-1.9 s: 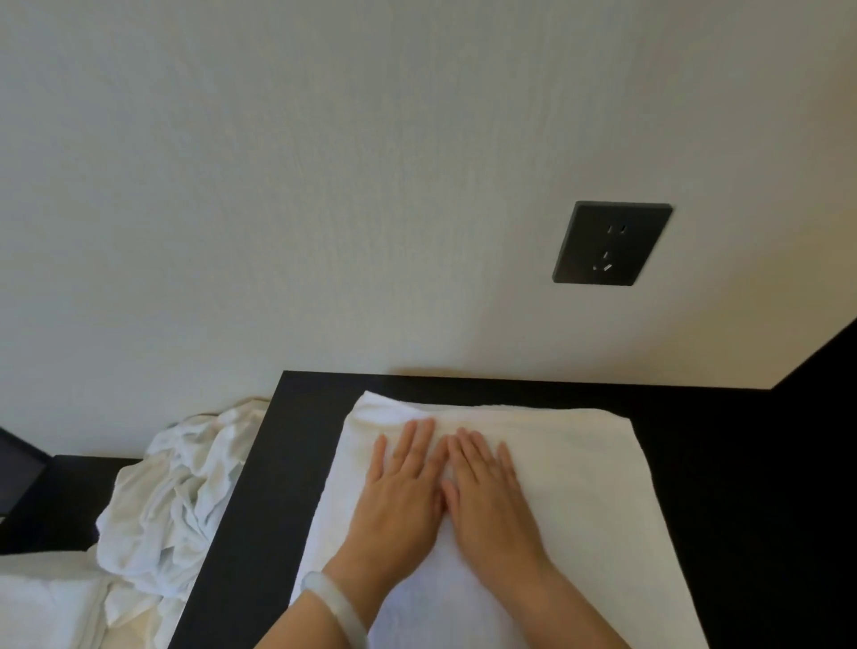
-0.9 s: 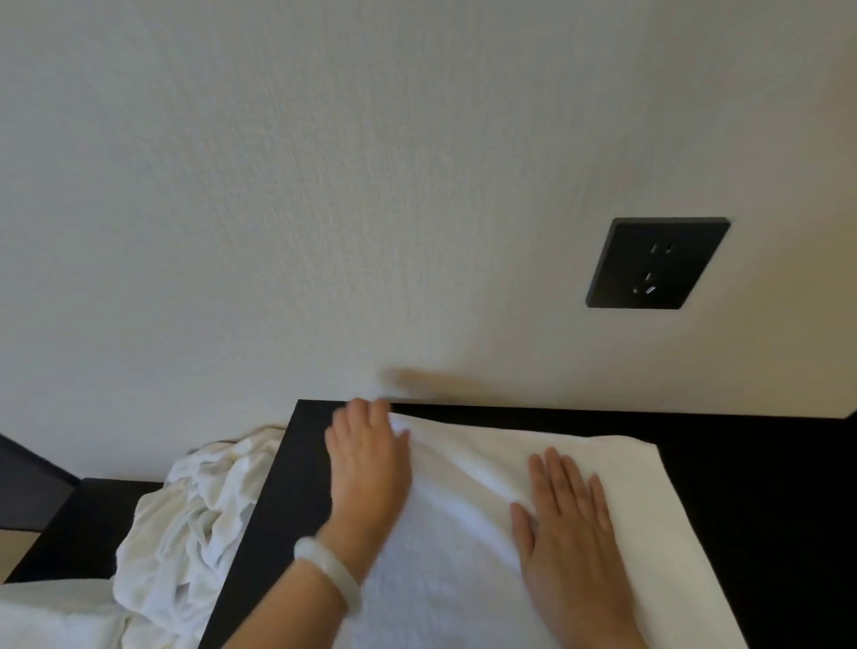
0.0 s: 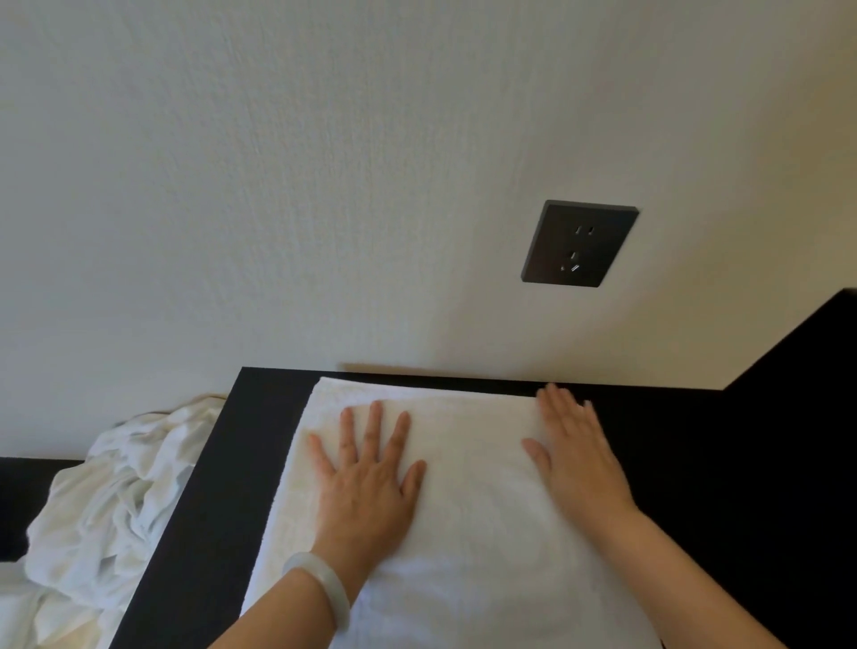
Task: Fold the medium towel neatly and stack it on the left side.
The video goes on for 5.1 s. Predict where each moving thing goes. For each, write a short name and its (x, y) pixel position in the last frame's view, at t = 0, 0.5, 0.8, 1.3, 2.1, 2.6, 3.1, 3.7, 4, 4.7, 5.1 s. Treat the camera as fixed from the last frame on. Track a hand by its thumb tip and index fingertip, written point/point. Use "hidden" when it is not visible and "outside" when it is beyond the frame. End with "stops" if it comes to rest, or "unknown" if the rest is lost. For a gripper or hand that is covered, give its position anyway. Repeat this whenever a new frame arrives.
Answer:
medium white towel: (449, 549) (445, 547) (445, 547) (449, 551) (449, 551) (449, 551) (449, 551) (449, 551) (449, 551) (446, 568) (438, 604)
left hand: (417, 460)/(398, 412) (413, 464)/(395, 424) (415, 461)/(398, 415) (414, 462)/(396, 410) (445, 493)/(440, 449) (447, 556)/(441, 499) (422, 624)/(405, 562) outside/(331, 620) outside outside outside
right hand: (532, 428)/(550, 390) (572, 414)/(577, 402) (585, 422)/(582, 392) (489, 415)/(512, 383) (451, 473)/(465, 438) (450, 525)/(465, 492) (476, 598)/(501, 548) outside/(553, 593) outside outside (611, 580)/(593, 618)

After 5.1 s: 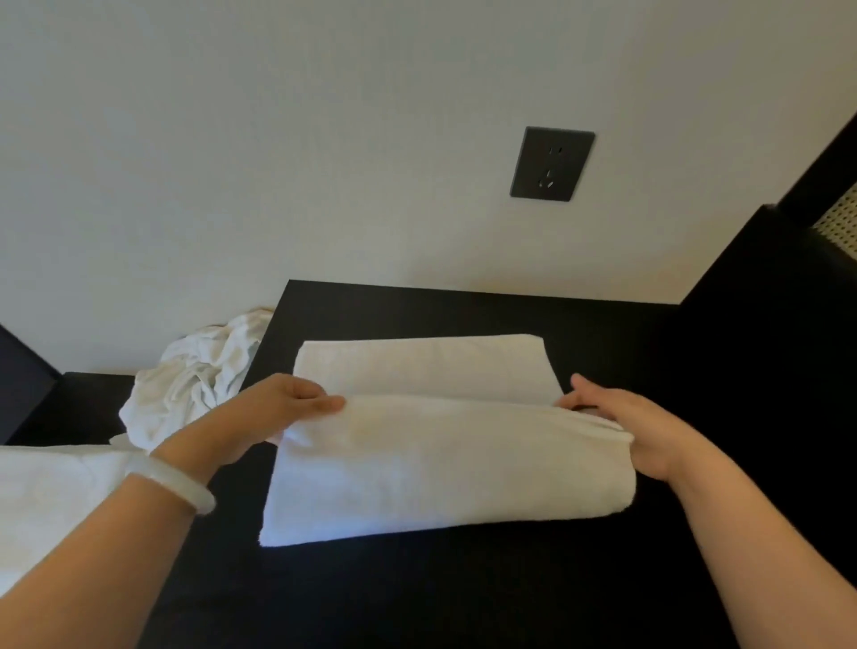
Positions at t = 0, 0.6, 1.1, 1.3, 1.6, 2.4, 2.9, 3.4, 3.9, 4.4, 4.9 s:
medium white towel: (445, 444) (442, 422) (437, 421) (428, 423) (429, 414) (419, 409) (420, 408) (449, 408) stops
left hand: (348, 402)/(340, 423) (291, 343)/(296, 365) (298, 328)/(305, 349) (303, 337)/(304, 358) (299, 327)/(300, 348) (505, 385)/(511, 352) (509, 394)/(518, 356) (461, 391)/(456, 368) (452, 390)/(445, 360) (411, 371)/(398, 356) (355, 393)/(336, 363)
right hand: (564, 386)/(552, 417) (550, 326)/(544, 333) (540, 318)/(537, 338) (530, 333)/(533, 352) (532, 325)/(536, 345) (540, 354)/(544, 373) (558, 419)/(575, 415) (529, 370)/(535, 341) (486, 367)/(485, 335) (452, 375)/(457, 355) (492, 363)/(507, 336)

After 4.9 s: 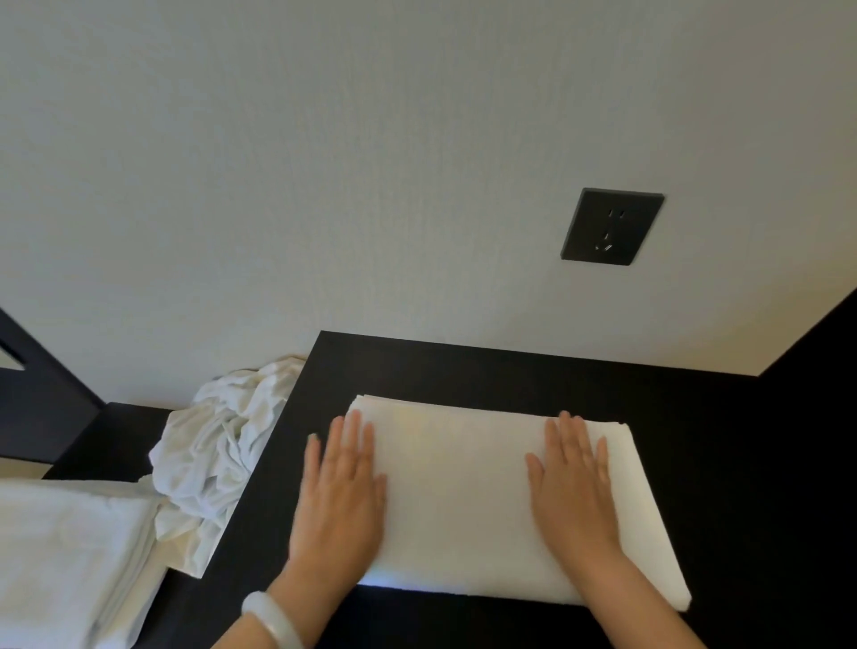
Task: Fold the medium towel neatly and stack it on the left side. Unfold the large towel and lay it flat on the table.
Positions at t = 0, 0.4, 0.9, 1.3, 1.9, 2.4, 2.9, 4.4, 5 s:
medium white towel: (489, 498) (489, 498) (489, 498) (484, 511) (426, 516) (158, 571) outside (18, 559) (7, 542)
left hand: (379, 473)/(361, 432) (408, 501)/(401, 454) (369, 490)/(350, 437) (333, 463)/(326, 472) (270, 460)/(281, 466) outside outside outside outside/(7, 528)
right hand: (535, 447)/(553, 412) (556, 510)/(572, 452) (623, 513)/(656, 474) (633, 497)/(646, 511) (553, 465)/(563, 449) (311, 468)/(341, 444) (35, 573)/(38, 558) (97, 569)/(140, 555) (44, 582)/(89, 529)

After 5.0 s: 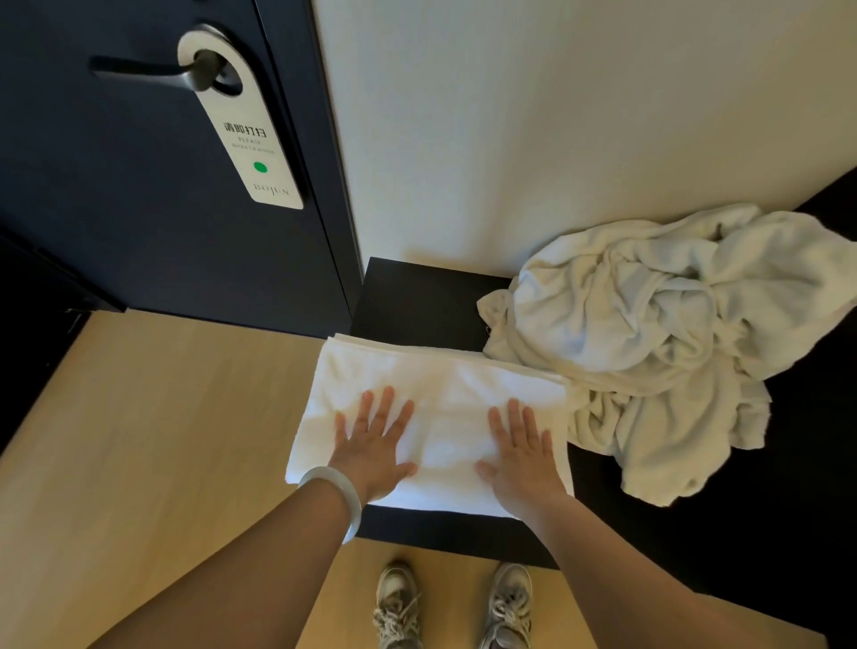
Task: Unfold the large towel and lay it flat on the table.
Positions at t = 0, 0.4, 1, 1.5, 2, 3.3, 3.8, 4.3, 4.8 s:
large white towel: (669, 308) (669, 308) (669, 308) outside outside outside outside outside outside
left hand: (415, 460)/(408, 398) (486, 421)/(478, 369) (750, 326)/(710, 248) outside unknown
right hand: (481, 454)/(498, 402) (602, 419)/(616, 371) (829, 274)/(799, 238) outside unknown

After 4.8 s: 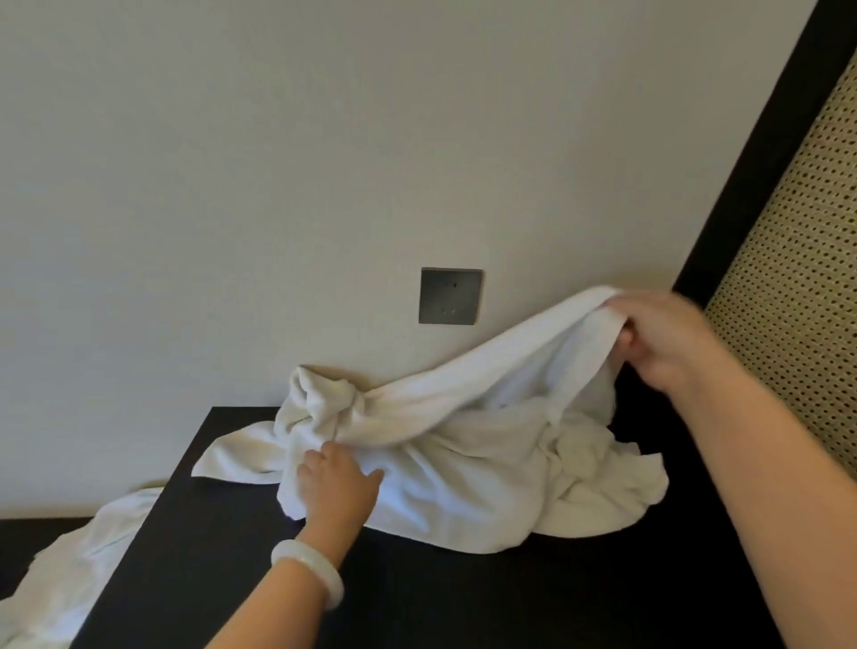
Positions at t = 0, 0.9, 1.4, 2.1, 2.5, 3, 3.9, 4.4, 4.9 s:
large white towel: (455, 448) (457, 478) (456, 470) (441, 474) (450, 464) (453, 462) (458, 468) (472, 466) (479, 463)
left hand: (381, 467)/(335, 454) (309, 431)/(288, 396) (422, 491)/(412, 488) (412, 485)/(388, 485) (439, 467)/(443, 466) (479, 480)/(479, 472) (481, 481)/(467, 459) (490, 480)/(492, 463) (496, 473)/(516, 453)
right hand: (604, 311)/(605, 306) (516, 409)/(535, 394) (555, 417)/(554, 420) (493, 478)/(499, 474) (531, 443)/(536, 447) (500, 478)/(496, 468) (535, 505)/(532, 502) (682, 555)/(673, 537) (697, 552)/(692, 529)

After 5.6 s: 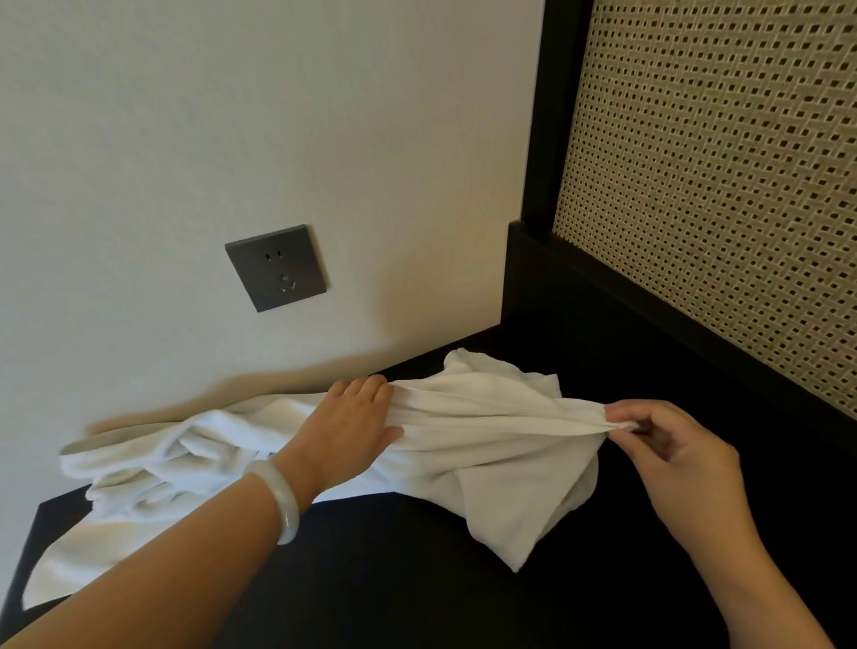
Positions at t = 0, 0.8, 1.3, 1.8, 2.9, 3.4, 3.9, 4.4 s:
large white towel: (368, 448) (365, 446) (362, 445) outside outside outside outside outside
left hand: (395, 432)/(382, 399) (367, 431)/(357, 432) (365, 435)/(372, 434) unknown
right hand: (611, 436)/(606, 420) (618, 413)/(614, 398) (621, 353)/(614, 338) outside unknown

